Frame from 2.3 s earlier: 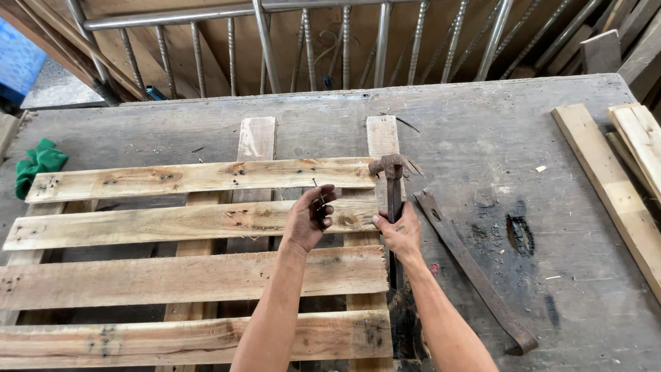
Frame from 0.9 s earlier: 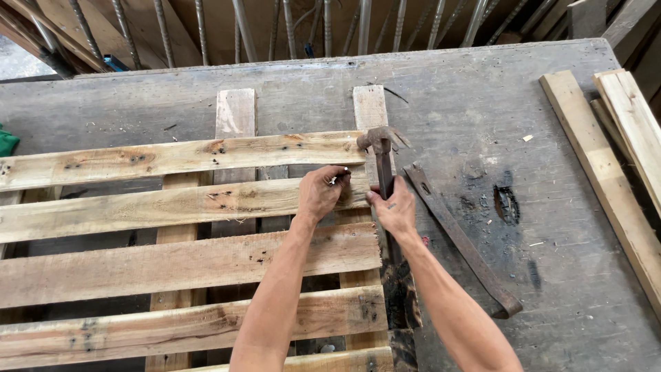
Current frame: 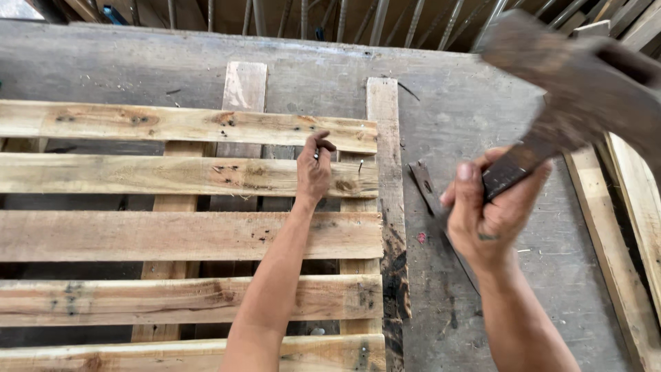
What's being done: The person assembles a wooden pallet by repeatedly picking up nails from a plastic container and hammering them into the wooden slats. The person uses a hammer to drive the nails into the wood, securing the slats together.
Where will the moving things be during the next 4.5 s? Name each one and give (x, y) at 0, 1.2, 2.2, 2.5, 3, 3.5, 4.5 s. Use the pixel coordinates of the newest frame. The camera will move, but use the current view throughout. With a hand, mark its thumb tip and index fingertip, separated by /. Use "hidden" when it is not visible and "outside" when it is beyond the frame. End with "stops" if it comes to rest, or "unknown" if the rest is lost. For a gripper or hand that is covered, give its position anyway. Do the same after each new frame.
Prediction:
rusty claw hammer: (553, 129) (419, 167) (450, 253) (464, 290) (356, 328) outside (96, 249)
handful of nails: (316, 155) (320, 150) (290, 215) (263, 351) hidden hidden hidden
left hand: (331, 144)/(334, 128) (324, 140)/(322, 121) (282, 182)/(282, 173) (238, 312)/(251, 306) outside outside outside
right hand: (450, 174)/(461, 169) (413, 182)/(424, 174) (422, 266)/(431, 254) (439, 259)/(445, 251) (357, 337)/(363, 321) outside (80, 290)/(95, 285)

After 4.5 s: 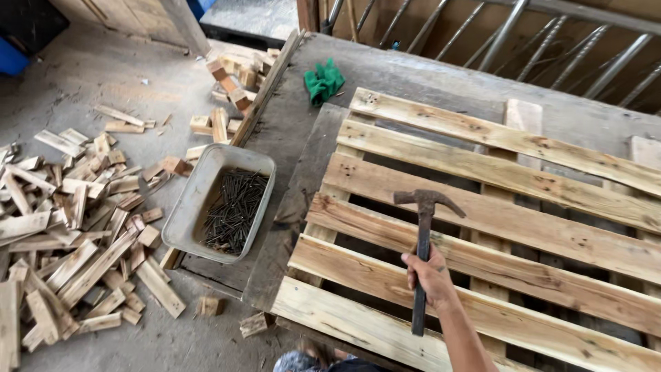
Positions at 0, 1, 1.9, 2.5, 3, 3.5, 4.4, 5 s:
rusty claw hammer: (424, 227) (426, 276) (382, 340) (380, 334) (384, 327) (373, 324) (387, 328) (365, 306)
handful of nails: hidden (246, 315) (280, 290) (283, 284) (277, 270) (297, 266) (300, 269) (294, 248)
left hand: (294, 322)/(300, 326) (260, 308)/(261, 306) (294, 284)/(294, 282) (296, 277)/(294, 276) (294, 261)/(294, 254) (309, 256)/(309, 249) (310, 260)/(313, 249) (308, 248)/(315, 235)
right hand: (404, 256)/(413, 255) (406, 306)/(410, 308) (361, 352)/(373, 348) (362, 345)/(373, 339) (365, 342)/(376, 338) (357, 335)/(367, 337) (341, 318)/(353, 311) (354, 333)/(371, 335)

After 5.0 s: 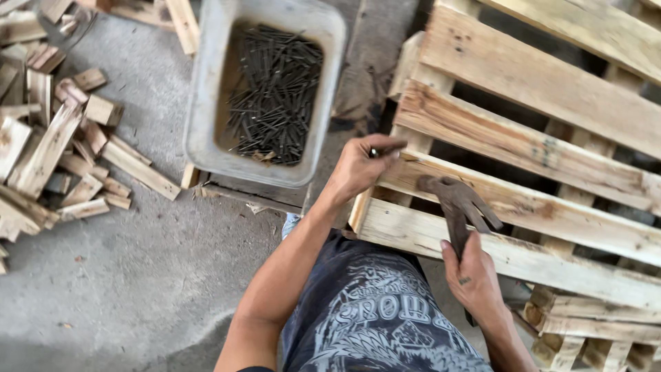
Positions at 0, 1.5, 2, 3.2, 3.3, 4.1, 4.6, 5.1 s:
rusty claw hammer: (455, 215) outside outside (492, 220) (461, 199) (470, 199) (467, 187) (481, 183)
handful of nails: (373, 153) (387, 143) (387, 143) (387, 144) (388, 143) hidden hidden (372, 145)
left hand: (395, 153)/(403, 136) (403, 137)/(398, 136) (405, 138)/(401, 134) (407, 137)/(401, 139) (406, 139)/(400, 138) (391, 111)/(399, 116) (377, 117)/(385, 126) (368, 124)/(371, 117)
right hand: (445, 243)/(462, 244) (602, 296)/(621, 286) (620, 311)/(638, 302) (479, 244)/(481, 240) (439, 230)/(449, 232) (445, 232)/(452, 234) (448, 211)/(456, 205) (455, 210)/(465, 212)

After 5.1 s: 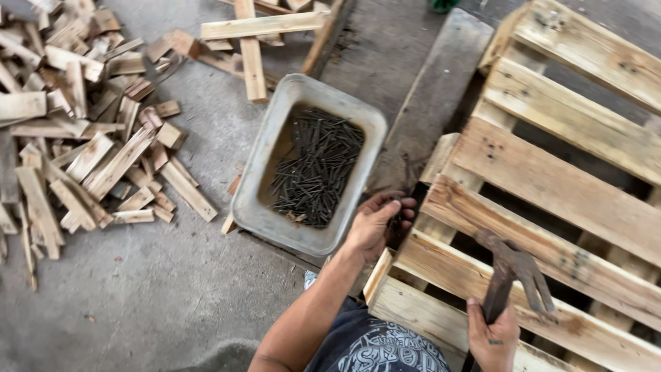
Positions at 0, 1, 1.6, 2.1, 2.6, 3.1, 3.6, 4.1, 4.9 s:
rusty claw hammer: (503, 277) (483, 276) (483, 277) (480, 281) (479, 281) (473, 290) (479, 283) (483, 280) (488, 244)
handful of nails: (396, 220) (386, 224) (384, 222) (426, 201) (424, 199) (417, 201) (426, 202) (430, 205) hidden
left hand: (395, 200)/(399, 194) (393, 207)/(401, 199) (389, 209)/(396, 205) (446, 205)/(442, 199) (445, 205)/(442, 201) (437, 205)/(438, 201) (444, 205)/(444, 202) (452, 208)/(446, 203) (448, 212)/(455, 201)
right hand: (472, 299)/(483, 304) (461, 296)/(469, 298) (461, 297)/(470, 297) (460, 298)/(470, 296) (458, 301)/(467, 295) (459, 308)/(478, 291) (456, 303)/(465, 307) (460, 301)/(472, 290) (470, 284)/(483, 288)

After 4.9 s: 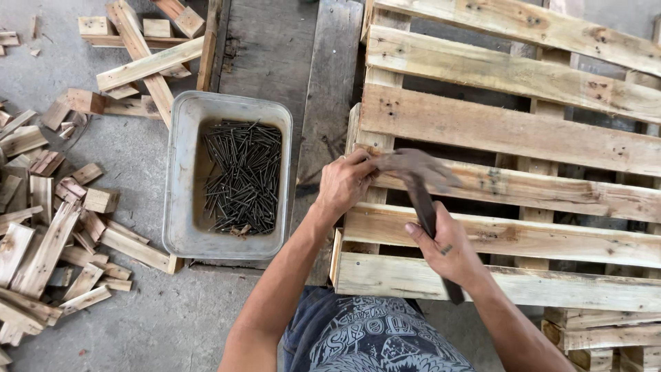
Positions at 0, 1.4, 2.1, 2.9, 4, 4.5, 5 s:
rusty claw hammer: (417, 189) (575, 268) (620, 309) (411, 190) (426, 195) (414, 201) (406, 197)
left hand: (378, 174)/(379, 162) (372, 139)/(356, 117) (369, 138)/(354, 115) (368, 131)/(355, 109) (367, 137)/(333, 111) (368, 135)/(340, 109) (368, 133)/(344, 109)
right hand: (414, 229)/(426, 229) (534, 257)/(535, 248) (579, 295)/(564, 289) (422, 227)/(432, 222) (413, 229)/(424, 227) (414, 235)/(423, 230) (430, 230)/(436, 224)

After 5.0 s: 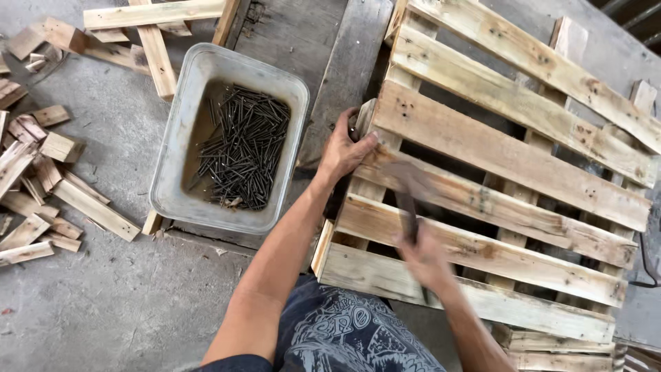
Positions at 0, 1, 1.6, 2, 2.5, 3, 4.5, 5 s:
rusty claw hammer: (407, 199) (419, 206) (422, 210) (412, 216) (417, 214) (401, 212) (509, 227) outside
handful of nails: (353, 132) (334, 142) (343, 141) (336, 152) (339, 135) (370, 146) hidden hidden
left hand: (377, 133)/(356, 104) (331, 120)/(338, 117) (344, 123)/(348, 119) (341, 134)/(351, 128) (342, 134)/(346, 134) (376, 150)/(374, 143) (357, 173)/(342, 152) (351, 162)/(340, 150)
right hand: (424, 234)/(430, 230) (398, 234)/(406, 234) (400, 236)/(409, 244) (392, 241)/(399, 244) (396, 239)/(406, 244) (385, 239)/(394, 235) (463, 234)/(469, 229) (580, 256)/(567, 241)

